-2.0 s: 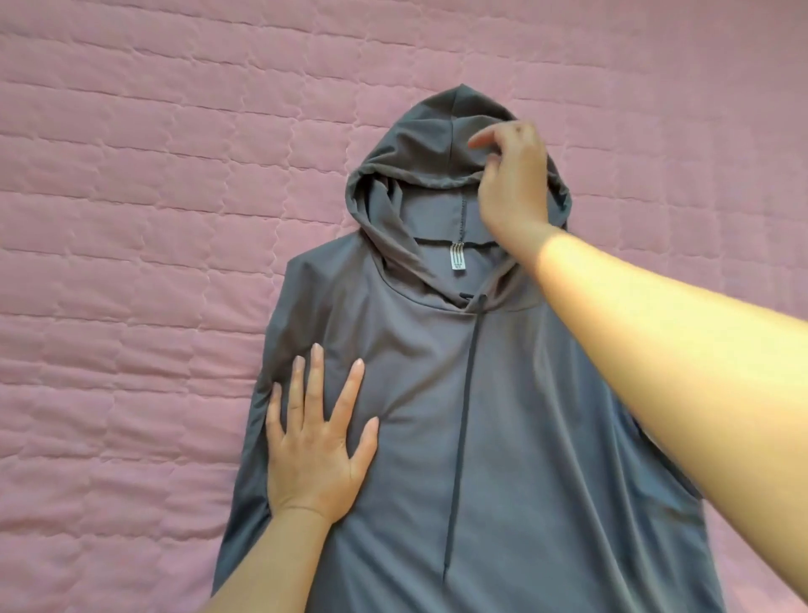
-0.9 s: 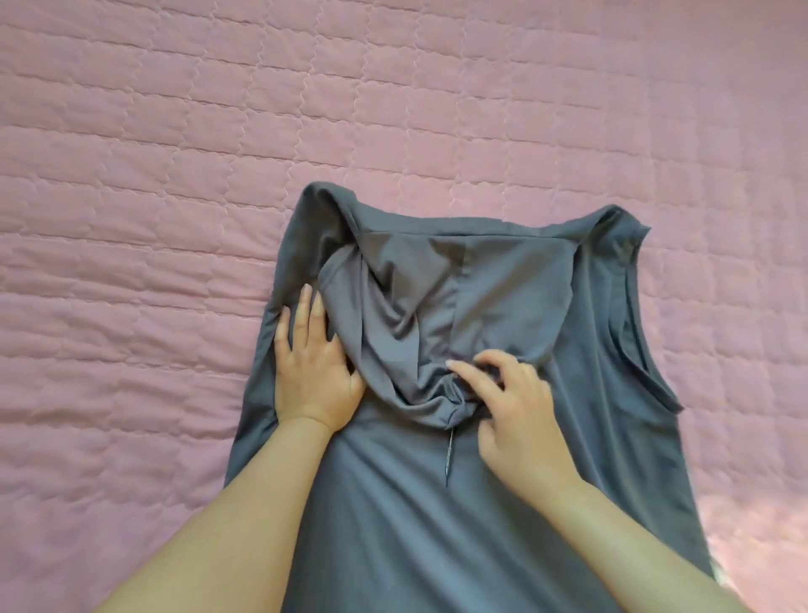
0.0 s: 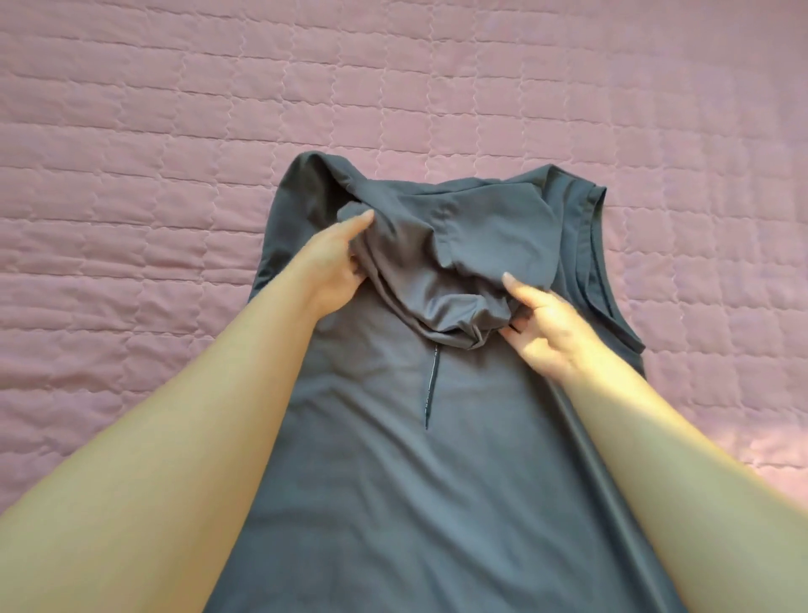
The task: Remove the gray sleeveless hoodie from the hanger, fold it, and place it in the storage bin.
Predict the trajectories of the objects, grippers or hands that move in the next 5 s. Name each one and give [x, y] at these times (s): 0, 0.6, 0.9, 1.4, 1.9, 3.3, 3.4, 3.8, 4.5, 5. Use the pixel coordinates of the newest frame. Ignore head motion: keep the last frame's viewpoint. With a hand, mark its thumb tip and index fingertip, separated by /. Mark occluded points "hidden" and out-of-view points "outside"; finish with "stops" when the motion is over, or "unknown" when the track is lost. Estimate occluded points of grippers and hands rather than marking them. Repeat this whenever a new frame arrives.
gray sleeveless hoodie: [442, 417] [427, 405] [415, 401] [418, 395] [423, 431] [383, 454] [380, 455] [390, 471] [497, 469] [491, 447]
left hand: [374, 210]/[387, 215] [265, 255]/[250, 236] [286, 243]/[305, 239] [284, 207]/[270, 169] [294, 233]/[261, 189] [216, 328]/[214, 323] [243, 353]/[233, 347] [294, 451]/[275, 353] [400, 467]/[420, 455] [352, 222]/[339, 220]
right hand: [501, 274]/[501, 267] [433, 287]/[427, 244] [369, 299]/[374, 251] [368, 301]/[373, 253] [361, 303]/[374, 245] [235, 207]/[233, 199] [219, 240]/[254, 225] [278, 284]/[272, 209] [432, 340]/[434, 310] [424, 387]/[428, 363]

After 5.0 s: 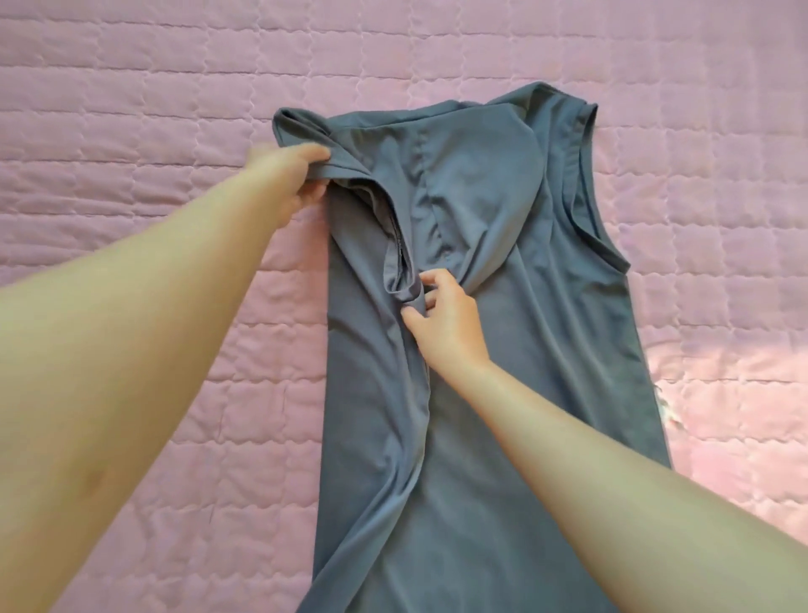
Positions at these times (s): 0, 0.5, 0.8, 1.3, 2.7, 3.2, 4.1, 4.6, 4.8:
gray sleeveless hoodie: [473, 367] [473, 384] [487, 373] [493, 382] [495, 430] [510, 434] [506, 383] [462, 388] [452, 381]
left hand: [331, 146]/[320, 147] [408, 211]/[403, 158] [408, 357]/[404, 310] [398, 520]/[389, 498] outside outside outside outside outside
right hand: [408, 310]/[412, 288] [447, 297]/[443, 332] [416, 353]/[424, 358] [408, 486]/[419, 493] outside outside/[648, 593] [622, 497]/[631, 477] [501, 448]/[500, 411] [465, 456]/[464, 422]

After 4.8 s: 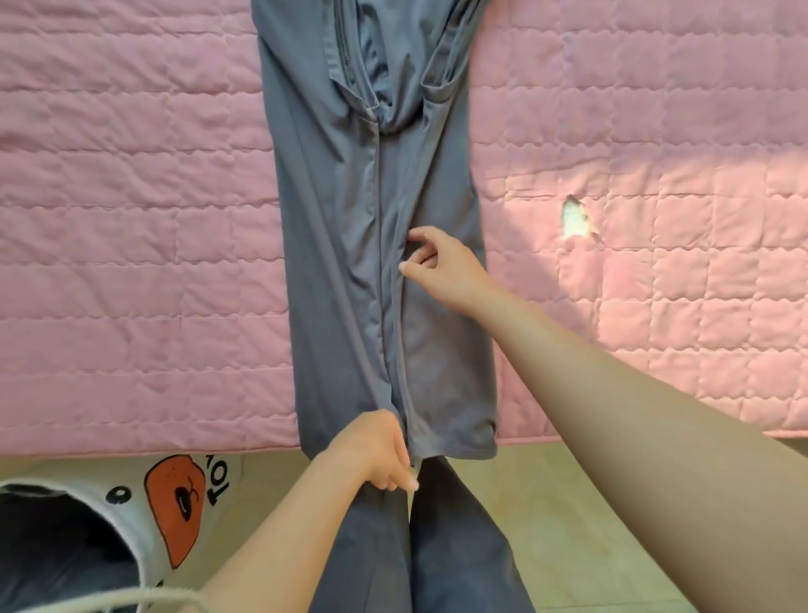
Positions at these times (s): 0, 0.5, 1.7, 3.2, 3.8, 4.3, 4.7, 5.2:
gray sleeveless hoodie: [385, 196] [380, 184] [388, 167] [379, 186] [379, 225] [379, 236] [373, 230] [362, 132]
left hand: [414, 487]/[406, 476] [405, 330]/[423, 297] [378, 126]/[434, 3] [371, 297]/[367, 249] [373, 464]/[352, 389] [328, 447]/[352, 404] [314, 390]/[330, 386] [290, 160]/[306, 155]
right hand: [401, 267]/[403, 241] [451, 221]/[435, 205] outside [377, 278]/[383, 234] [403, 470]/[404, 378] [451, 438]/[422, 404] [463, 374]/[463, 380] [439, 151]/[438, 162]

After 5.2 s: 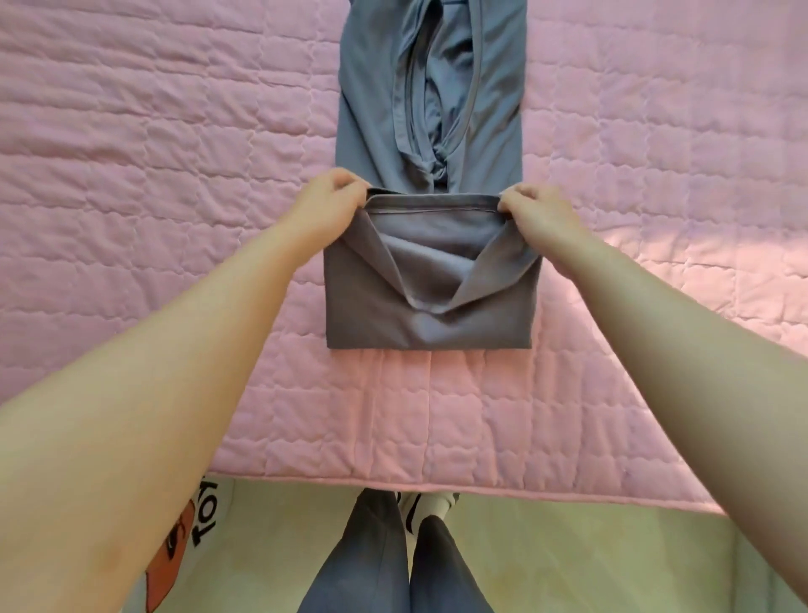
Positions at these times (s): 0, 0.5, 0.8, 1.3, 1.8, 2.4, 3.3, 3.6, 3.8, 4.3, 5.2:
gray sleeveless hoodie: [429, 177] [431, 175] [431, 169] [432, 172] [432, 182] [428, 290] [437, 182] [433, 187] [434, 186] [421, 220] [153, 602]
left hand: [360, 194]/[374, 191] [364, 242]/[364, 204] [350, 171]/[331, 157] [342, 244]/[331, 271] [376, 317]/[362, 310] [371, 437]/[369, 426] [420, 147]/[407, 112] [414, 218]/[400, 168] [386, 195]/[323, 165] [346, 189]/[345, 202] outside
right hand: [496, 200]/[493, 210] [488, 270]/[495, 235] [512, 205]/[531, 197] [516, 245]/[533, 268] [492, 318]/[499, 320] [504, 428]/[496, 419] [472, 155]/[482, 133] [456, 207]/[473, 164] [477, 186]/[546, 167] [472, 197]/[477, 204] [175, 534]/[177, 525]

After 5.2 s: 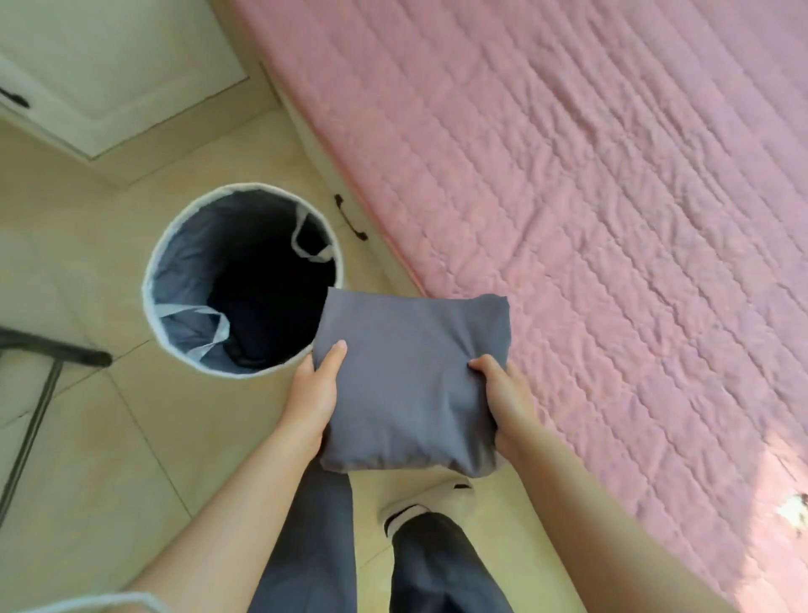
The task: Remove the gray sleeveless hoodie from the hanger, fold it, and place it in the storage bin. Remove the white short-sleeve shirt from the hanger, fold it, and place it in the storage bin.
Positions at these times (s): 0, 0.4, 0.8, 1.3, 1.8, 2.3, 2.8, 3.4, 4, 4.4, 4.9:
gray sleeveless hoodie: [414, 382] [241, 284] [225, 260] [273, 298] [281, 301] [282, 301] [121, 267] hidden hidden hidden hidden
left hand: [341, 340]/[345, 342] [160, 271]/[175, 285] [170, 279]/[172, 289] [232, 330]/[210, 335] [260, 354]/[239, 299] [258, 341]/[246, 303] [65, 228]/[83, 236] unknown
right hand: [471, 361]/[468, 357] [287, 241]/[290, 237] [263, 233]/[262, 223] [298, 264]/[318, 246] [324, 308]/[284, 259] [319, 304]/[293, 267] [84, 187]/[101, 208] unknown

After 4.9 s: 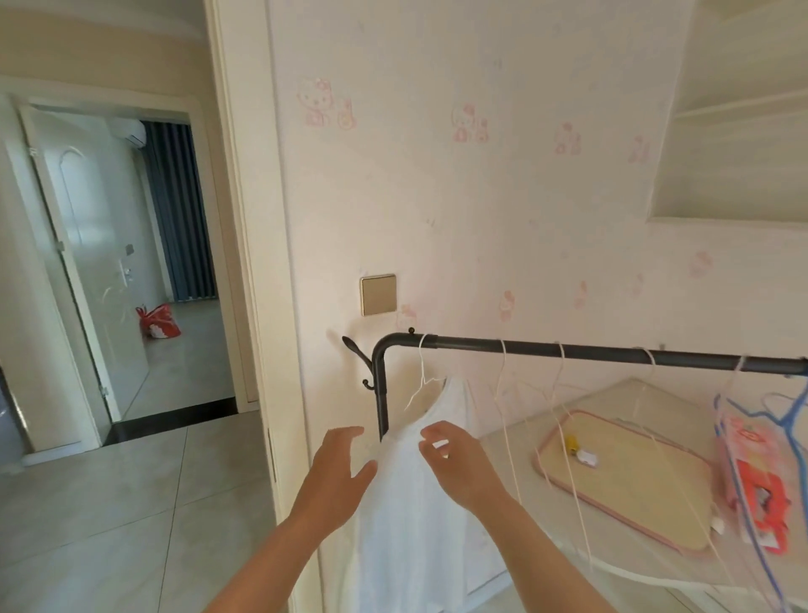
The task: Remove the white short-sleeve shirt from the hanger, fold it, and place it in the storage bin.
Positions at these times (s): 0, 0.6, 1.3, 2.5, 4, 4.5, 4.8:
white short-sleeve shirt: [414, 518] [432, 485] [441, 483] outside [437, 583] [376, 536] [358, 540]
white wire hanger: [423, 387] [425, 391] [437, 384] [524, 504] [470, 437] [467, 431] [456, 423]
left hand: [373, 459]/[362, 428] [397, 425]/[410, 431] [416, 392]/[421, 372] [456, 458]/[457, 468] [404, 415]/[406, 425] [378, 417]/[380, 427] [365, 412]/[368, 421]
right hand: [421, 441]/[419, 433] [409, 394]/[426, 382] [432, 380]/[423, 387] [523, 478]/[532, 501] [505, 433]/[499, 461] [473, 415]/[473, 441] [465, 395]/[459, 388]

